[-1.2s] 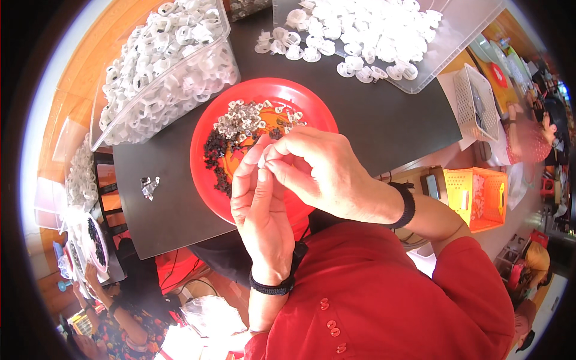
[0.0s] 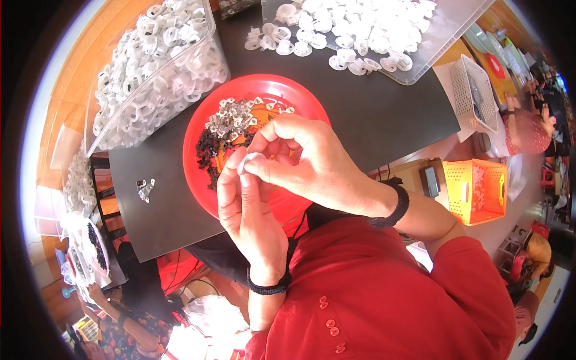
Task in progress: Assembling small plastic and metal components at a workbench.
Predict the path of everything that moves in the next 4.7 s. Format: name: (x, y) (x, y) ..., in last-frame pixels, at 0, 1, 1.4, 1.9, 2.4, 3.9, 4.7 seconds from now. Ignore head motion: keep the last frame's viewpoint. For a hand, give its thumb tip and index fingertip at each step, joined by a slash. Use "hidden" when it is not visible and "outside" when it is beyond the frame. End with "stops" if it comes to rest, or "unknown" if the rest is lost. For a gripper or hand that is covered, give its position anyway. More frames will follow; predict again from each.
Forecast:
white round plastic housing: (250, 163) (206, 188) (218, 191) (243, 183) hidden (249, 171) (238, 166)
left hand: (241, 177)/(233, 152) (202, 195)/(192, 171) (212, 193)/(211, 177) (238, 183)/(244, 172) (235, 180)/(247, 170) (239, 184)/(243, 151) (237, 178)/(232, 153)
right hand: (255, 160)/(259, 152) (281, 171)/(276, 166) (273, 185)/(275, 179) (261, 173)/(258, 164) (265, 180)/(258, 172) (265, 177)/(260, 170) (262, 175)/(253, 163)

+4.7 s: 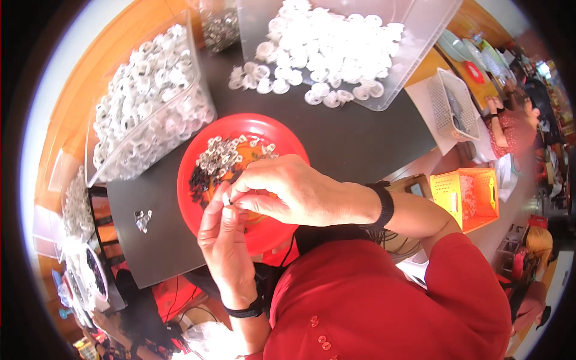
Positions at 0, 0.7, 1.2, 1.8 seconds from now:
white round plastic housing: (320, 89) (323, 84) (279, 181) (226, 217)
left hand: (227, 209)/(221, 187) (194, 178)/(209, 158) (263, 199)/(259, 173) (224, 226)/(218, 201)
right hand: (248, 206)/(239, 196) (329, 89)/(323, 82) (288, 169)/(260, 153) (279, 144)/(275, 138)

